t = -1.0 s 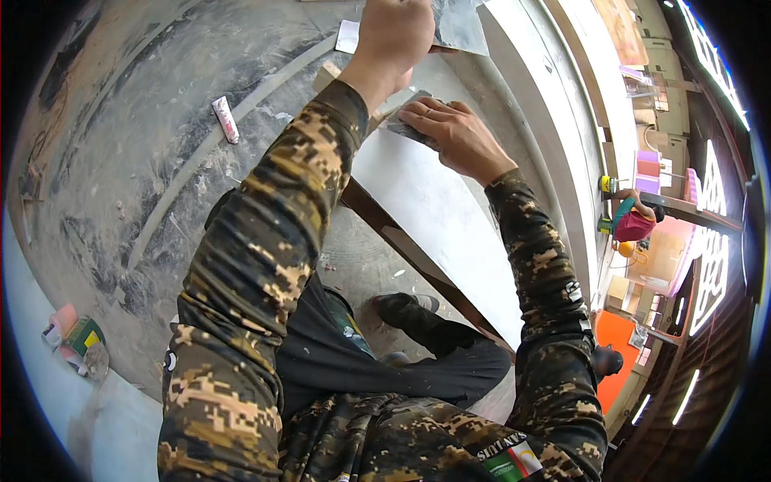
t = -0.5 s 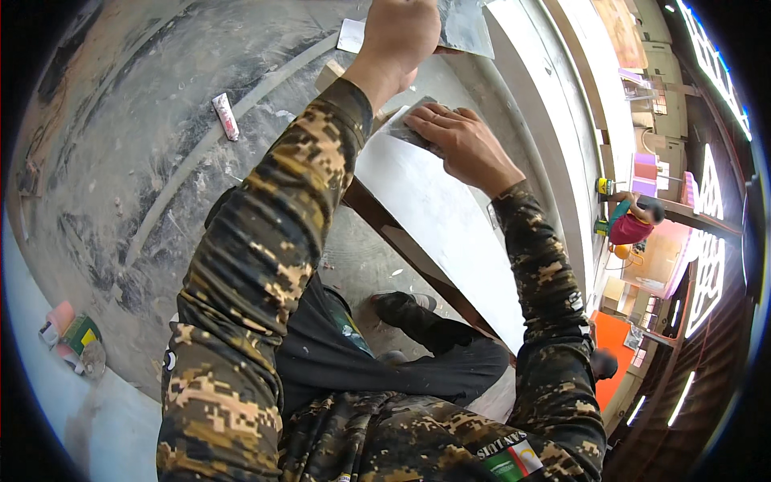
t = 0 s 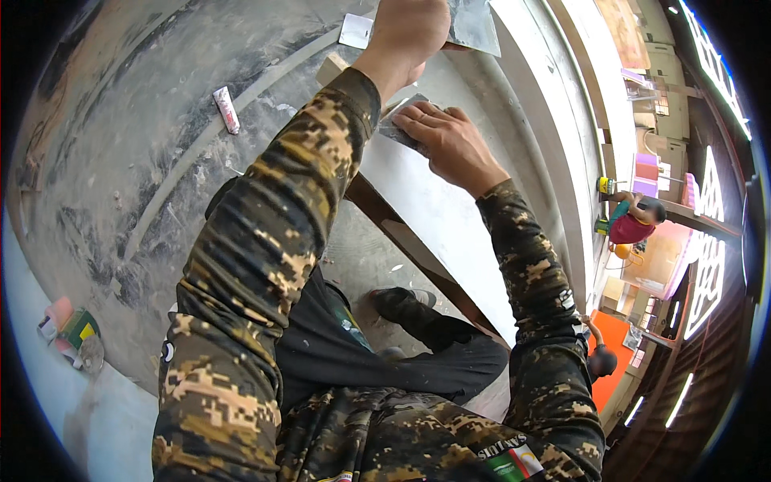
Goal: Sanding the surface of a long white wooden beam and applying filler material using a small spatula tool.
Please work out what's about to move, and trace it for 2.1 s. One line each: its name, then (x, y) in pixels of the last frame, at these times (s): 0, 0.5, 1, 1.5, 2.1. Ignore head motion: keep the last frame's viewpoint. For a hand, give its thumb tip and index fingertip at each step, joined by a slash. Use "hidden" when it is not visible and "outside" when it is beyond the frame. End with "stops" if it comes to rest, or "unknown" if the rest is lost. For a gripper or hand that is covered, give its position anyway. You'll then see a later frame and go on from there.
gray sandpaper piece: (404, 122) (404, 130) (413, 116) (424, 120) (423, 122)
right hand: (422, 138)/(400, 118) (424, 147)/(400, 126) (424, 139)/(424, 111) (429, 133)/(420, 111) (427, 141)/(421, 127)

